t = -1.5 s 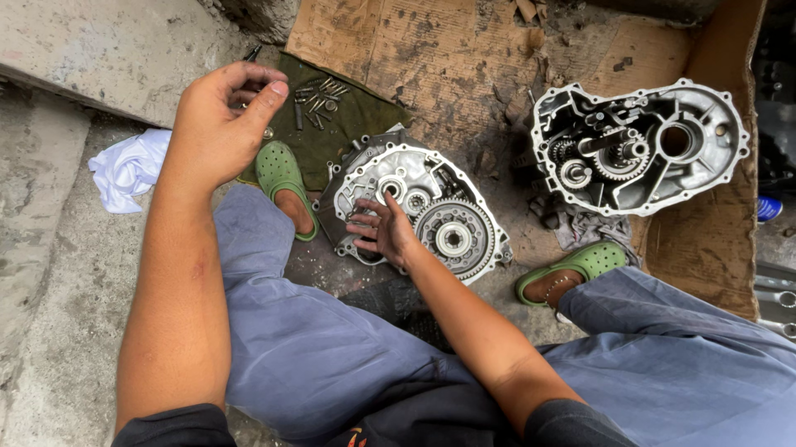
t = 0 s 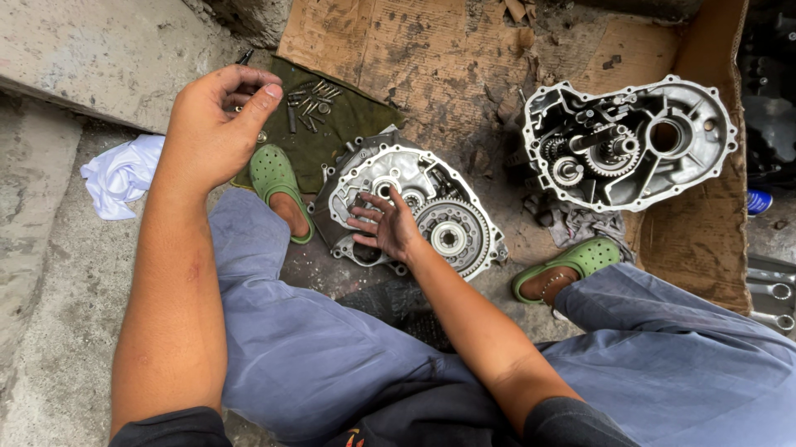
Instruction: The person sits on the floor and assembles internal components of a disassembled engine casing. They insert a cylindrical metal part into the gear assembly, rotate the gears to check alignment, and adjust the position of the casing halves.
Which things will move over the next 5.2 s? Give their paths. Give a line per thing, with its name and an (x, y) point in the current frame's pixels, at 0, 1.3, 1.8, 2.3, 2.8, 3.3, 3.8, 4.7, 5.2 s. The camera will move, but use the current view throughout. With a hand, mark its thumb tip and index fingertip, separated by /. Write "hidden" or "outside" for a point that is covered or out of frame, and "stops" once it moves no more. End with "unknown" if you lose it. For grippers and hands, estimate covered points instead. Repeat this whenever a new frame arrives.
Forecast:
silver casing half with large ring gear: (413, 214) (413, 214) (413, 214) (415, 218) (409, 221) (406, 219) (407, 219) (393, 144) (391, 82)
left hand: (279, 93)/(275, 87) (364, 245)/(354, 238) (370, 296)/(370, 290) (376, 273)/(375, 268) (376, 253)/(374, 239) (379, 273)/(367, 255) (361, 286)/(356, 269) (298, 175)/(309, 138) (309, 111)/(313, 75)
right hand: (391, 179)/(356, 189) (479, 153)/(453, 159) (509, 185)/(516, 190) (514, 208)/(513, 223) (496, 214)/(487, 240) (495, 209)/(489, 236) (496, 208)/(481, 225) (516, 130)/(504, 147) (470, 62)/(481, 48)

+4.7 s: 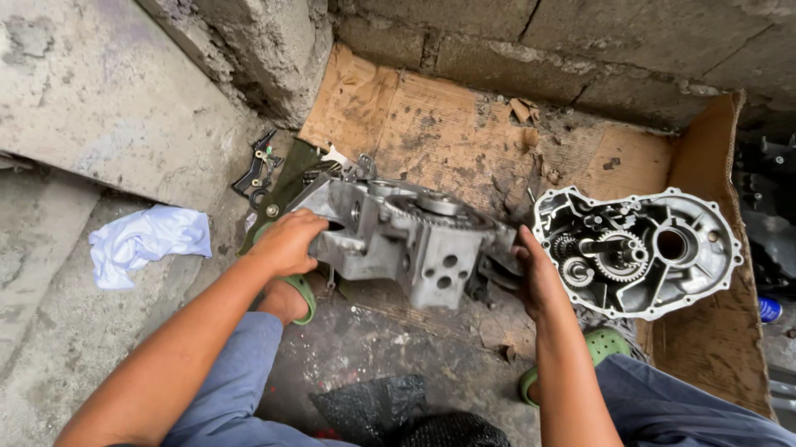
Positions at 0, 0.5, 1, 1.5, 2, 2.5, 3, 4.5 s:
silver casing half with large ring gear: (408, 238) (410, 184) (405, 162) (398, 165) (396, 163) (401, 165) (418, 143) (447, 167)
left hand: (312, 260)/(327, 225) (330, 200)/(337, 169) (334, 167)/(340, 140) (324, 179)/(328, 138) (334, 183)/(323, 120) (357, 162)/(334, 106) (354, 147)/(346, 96) (424, 105)/(410, 99)
right hand: (526, 232)/(512, 242) (485, 173)/(494, 160) (487, 138)/(492, 132) (478, 137)/(479, 132) (471, 148)/(471, 142) (461, 146)/(472, 136) (487, 113)/(500, 104) (531, 181)/(542, 162)

